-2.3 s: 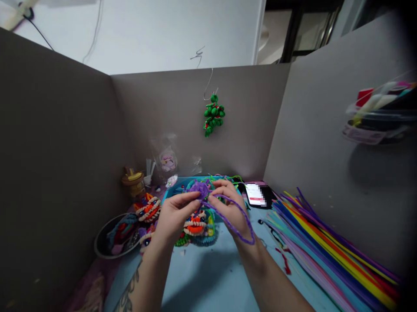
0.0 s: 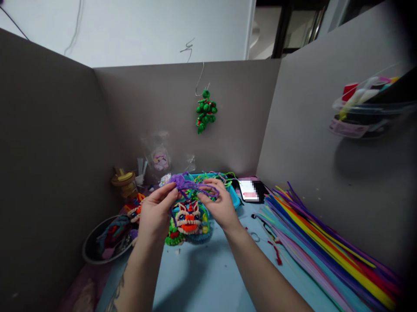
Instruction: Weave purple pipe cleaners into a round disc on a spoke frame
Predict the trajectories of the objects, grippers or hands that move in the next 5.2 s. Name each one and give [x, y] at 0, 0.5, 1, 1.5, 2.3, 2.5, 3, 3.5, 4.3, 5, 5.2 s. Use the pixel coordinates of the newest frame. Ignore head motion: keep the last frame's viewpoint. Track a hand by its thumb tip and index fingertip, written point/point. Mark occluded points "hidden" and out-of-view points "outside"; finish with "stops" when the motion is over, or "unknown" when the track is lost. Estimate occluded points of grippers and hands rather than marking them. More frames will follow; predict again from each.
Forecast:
purple pipe cleaner woven disc: [180, 183] [184, 182] [187, 186] [181, 181] [165, 178] [168, 178] [189, 185] [189, 186] [192, 190] stops
left hand: [180, 190]/[175, 184] [185, 191]/[178, 185] [188, 195]/[183, 189] [185, 192]/[179, 187] [164, 186]/[159, 183] [169, 186]/[163, 182] [190, 195]/[187, 189] [193, 196]/[189, 191] [196, 201]/[191, 199] [195, 199]/[188, 198] [195, 201]/[187, 199]
right hand: [199, 193]/[200, 190] [207, 188]/[205, 188] [199, 196]/[199, 192] [180, 218]/[184, 212] [182, 233]/[179, 239] [183, 223]/[180, 223] [207, 189]/[207, 185] [205, 196]/[202, 185] [202, 194]/[199, 196] [208, 191]/[206, 193] [210, 190]/[208, 193]

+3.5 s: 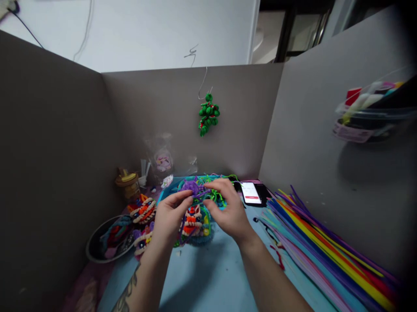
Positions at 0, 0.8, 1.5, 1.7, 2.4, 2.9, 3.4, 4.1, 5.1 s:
purple pipe cleaner woven disc: [192, 188] [194, 192] [193, 190] [193, 192] [178, 187] [168, 184] [192, 190] [191, 190] [195, 190]
left hand: [195, 198]/[191, 193] [197, 203]/[193, 201] [197, 201]/[190, 199] [197, 203]/[189, 200] [185, 197]/[180, 196] [176, 191]/[169, 190] [196, 200]/[190, 198] [195, 200]/[190, 198] [191, 199]/[188, 189]
right hand: [207, 198]/[204, 187] [204, 196]/[201, 198] [210, 194]/[208, 195] [212, 192]/[210, 195] [180, 216]/[183, 212] [184, 248]/[175, 256] [206, 196]/[201, 193] [204, 200]/[198, 196] [198, 200]/[198, 198]

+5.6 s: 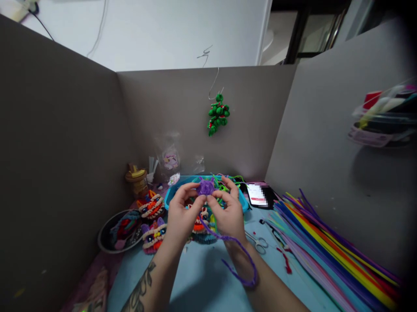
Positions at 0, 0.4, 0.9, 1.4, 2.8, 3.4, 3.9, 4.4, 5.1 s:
purple pipe cleaner woven disc: [207, 187] [206, 188] [190, 182] [187, 182] [211, 188] [208, 186] [202, 186] [208, 191] [213, 187]
left hand: [204, 196]/[199, 187] [204, 196]/[203, 188] [192, 188]/[188, 183] [189, 188]/[185, 184] [206, 199]/[208, 195] [202, 196]/[206, 193] [201, 195]/[201, 191] [205, 200]/[206, 197] [197, 194]/[193, 184]
right hand: [209, 196]/[210, 199] [210, 197]/[210, 198] [199, 207]/[192, 206] [210, 203]/[206, 201] [209, 194]/[213, 199] [210, 193]/[206, 195] [211, 193]/[213, 194] [216, 191]/[216, 190] [222, 185]/[218, 190]

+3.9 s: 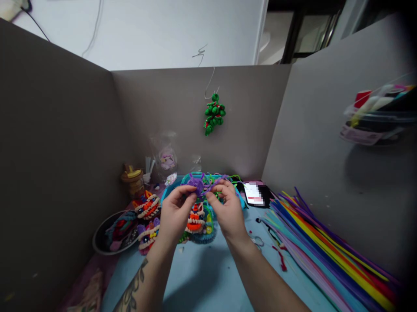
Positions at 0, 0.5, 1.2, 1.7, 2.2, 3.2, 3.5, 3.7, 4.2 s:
purple pipe cleaner woven disc: [197, 185] [203, 190] [208, 187] [211, 185] [207, 187] [201, 185] [201, 185] [203, 187] [205, 189]
left hand: [196, 195]/[196, 191] [200, 200]/[201, 197] [192, 194]/[188, 184] [201, 199]/[199, 195] [207, 201]/[204, 191] [198, 202]/[198, 202] [196, 203]/[197, 207] [197, 202]/[197, 207] [197, 204]/[197, 214]
right hand: [206, 192]/[208, 194] [211, 190]/[212, 190] [217, 185]/[213, 190] [220, 184]/[216, 189] [214, 187]/[212, 194] unknown

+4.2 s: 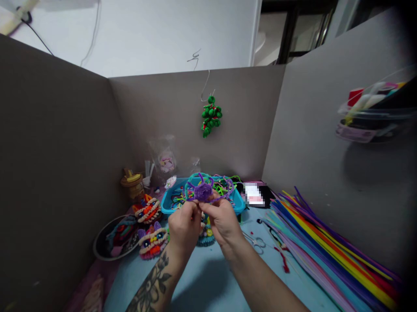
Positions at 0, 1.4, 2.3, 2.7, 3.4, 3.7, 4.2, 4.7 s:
purple pipe cleaner woven disc: [203, 192] [203, 190] [195, 190] [178, 184] [165, 178] [161, 179] [186, 189] [186, 190]
left hand: [196, 207]/[196, 217] [204, 206]/[205, 194] [199, 202]/[197, 194] [183, 193]/[178, 186] [166, 188]/[159, 181] [162, 188]/[156, 181] [187, 196]/[184, 190] [189, 198]/[187, 191]
right hand: [200, 204]/[201, 195] [210, 189]/[211, 199] [208, 191]/[206, 195] [216, 187]/[213, 191] [205, 208]/[210, 213] [205, 205]/[209, 209] [219, 193]/[216, 188] [219, 188]/[219, 183]

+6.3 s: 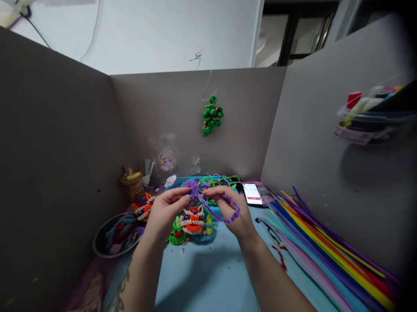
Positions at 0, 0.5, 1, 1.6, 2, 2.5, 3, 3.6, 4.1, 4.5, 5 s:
purple pipe cleaner woven disc: [192, 188] [192, 188] [192, 188] [196, 188] [196, 188] [176, 181] [182, 183] [190, 184] [185, 184] [188, 183] [203, 190]
left hand: [192, 197]/[191, 191] [192, 197]/[190, 190] [193, 198]/[191, 190] [194, 198]/[194, 192] [197, 202]/[194, 192] [185, 192]/[176, 182] [188, 194]/[178, 185] [193, 193]/[187, 186] [189, 192]/[182, 185] [191, 192]/[184, 186] [202, 198]/[198, 192]
right hand: [213, 194]/[207, 197] [210, 195]/[211, 190] [205, 198]/[205, 201] [208, 198]/[205, 197] [207, 200]/[204, 197] [205, 201]/[210, 195] [192, 210]/[188, 198] [201, 197]/[197, 194] [192, 216]/[185, 224] [211, 192]/[212, 191] [214, 194]/[212, 196]

